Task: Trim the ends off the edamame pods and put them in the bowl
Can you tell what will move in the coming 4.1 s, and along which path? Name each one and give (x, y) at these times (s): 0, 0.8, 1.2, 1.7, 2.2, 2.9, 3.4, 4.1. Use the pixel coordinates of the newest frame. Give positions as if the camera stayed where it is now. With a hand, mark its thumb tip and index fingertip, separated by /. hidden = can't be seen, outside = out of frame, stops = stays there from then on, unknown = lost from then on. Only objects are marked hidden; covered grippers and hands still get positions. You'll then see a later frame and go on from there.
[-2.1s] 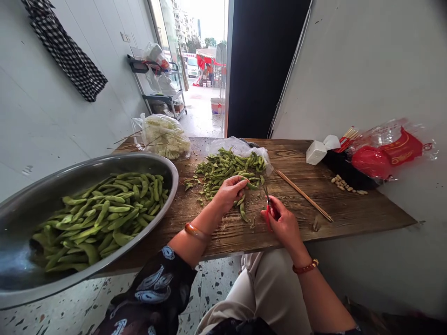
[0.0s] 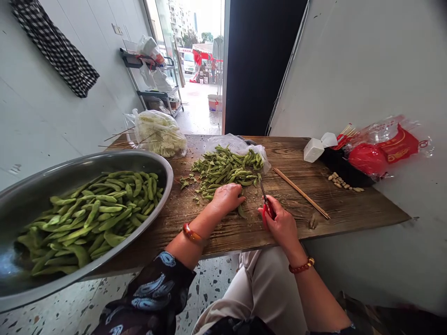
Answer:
green edamame pod: (240, 193) (248, 186) (250, 191) (251, 191) (246, 184) (249, 186) (253, 188) (257, 192)
left hand: (244, 199)/(239, 198) (255, 187)/(253, 186) (259, 192)/(257, 192) (258, 196)/(257, 196) (254, 190)/(252, 188) (250, 182)/(246, 183) (255, 186)/(250, 188) (259, 191)/(254, 193)

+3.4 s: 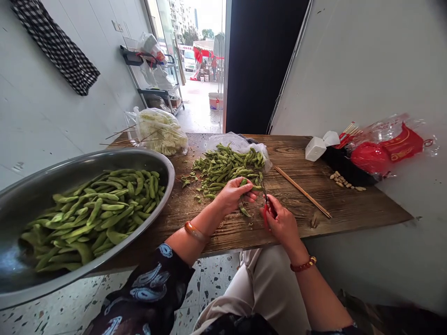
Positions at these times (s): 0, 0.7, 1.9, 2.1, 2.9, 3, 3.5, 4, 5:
green edamame pod: (254, 187) (258, 190) (233, 173) hidden hidden hidden hidden hidden hidden
green edamame pod: (244, 210) (244, 210) (244, 210) (244, 210) (240, 179) (238, 178) (251, 188) (249, 187) (254, 188)
left hand: (257, 185)/(252, 187) (261, 190)/(256, 192) (245, 174)/(240, 178) (248, 181)/(245, 187) (248, 185)/(246, 187) (250, 182)/(247, 184) (263, 197)/(256, 198) (260, 196)/(257, 196) (257, 188)/(253, 189)

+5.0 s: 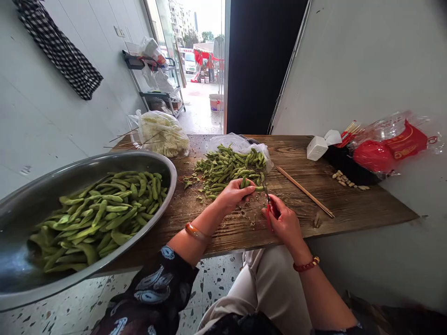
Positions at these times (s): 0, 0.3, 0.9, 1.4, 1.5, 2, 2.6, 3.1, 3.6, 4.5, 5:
green edamame pod: (256, 188) (257, 188) (234, 173) hidden hidden hidden hidden hidden hidden hidden hidden
green edamame pod: hidden hidden hidden (234, 192) (234, 192) (238, 187) (244, 179) (246, 179) (250, 181) (252, 188) (249, 184)
left hand: (259, 188)/(255, 189) (259, 188)/(255, 189) (246, 175)/(243, 179) (237, 177)/(235, 179) (235, 181)/(233, 184) (235, 190)/(234, 189) (250, 184)/(247, 180) (253, 183)/(250, 183) (258, 188)/(257, 187) (265, 197)/(260, 197) (261, 190)/(256, 190)

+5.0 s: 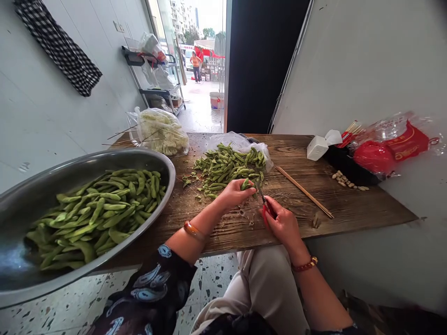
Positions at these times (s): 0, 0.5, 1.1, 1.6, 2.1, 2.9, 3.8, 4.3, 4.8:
green edamame pod: (248, 183) (250, 182) (251, 182) (263, 179) hidden hidden hidden hidden hidden
left hand: (260, 190)/(255, 190) (257, 186)/(255, 187) (259, 187)/(255, 187) (270, 183)/(261, 182) (148, 169)/(145, 159) (230, 187)/(228, 185) (260, 193)/(259, 195) (265, 197)/(261, 201) (260, 195)/(258, 200)

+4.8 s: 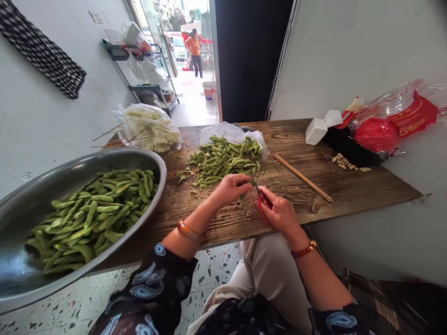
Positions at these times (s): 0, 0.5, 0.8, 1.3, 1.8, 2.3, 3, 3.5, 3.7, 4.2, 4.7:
green edamame pod: (246, 181) (247, 177) (244, 172) (246, 175) (241, 172) hidden hidden hidden hidden hidden hidden
green edamame pod: hidden hidden hidden hidden (231, 186) (237, 183) (245, 178) (241, 179) (241, 180) (243, 180) (247, 185)
left hand: (254, 186)/(252, 191) (245, 173)/(240, 173) (245, 173)/(240, 172) (247, 175)/(242, 175) (233, 165)/(231, 166) (234, 186)/(230, 185) (249, 183)/(250, 182) (249, 182)/(249, 181) (251, 184)/(247, 180) (253, 184)/(249, 183) (256, 190)/(252, 190)

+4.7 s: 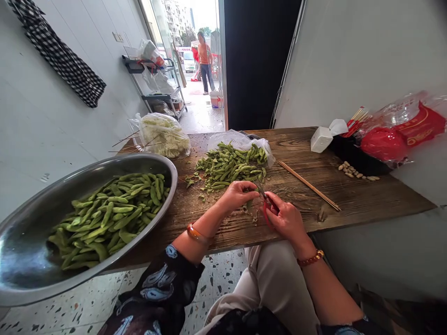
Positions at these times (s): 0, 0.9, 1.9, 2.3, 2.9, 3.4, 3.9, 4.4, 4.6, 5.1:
green edamame pod: (254, 190) (251, 181) (236, 181) hidden hidden hidden hidden hidden hidden hidden
green edamame pod: hidden hidden hidden hidden hidden (250, 181) (255, 190) (253, 190) (248, 184) (253, 183)
left hand: (263, 195)/(258, 195) (249, 179)/(245, 179) (234, 169)/(234, 176) (228, 174)/(226, 175) (234, 181)/(235, 180) (258, 184)/(256, 187) (264, 193)/(263, 197) (260, 193)/(258, 196) (258, 188)/(255, 189) (255, 182)/(252, 183)

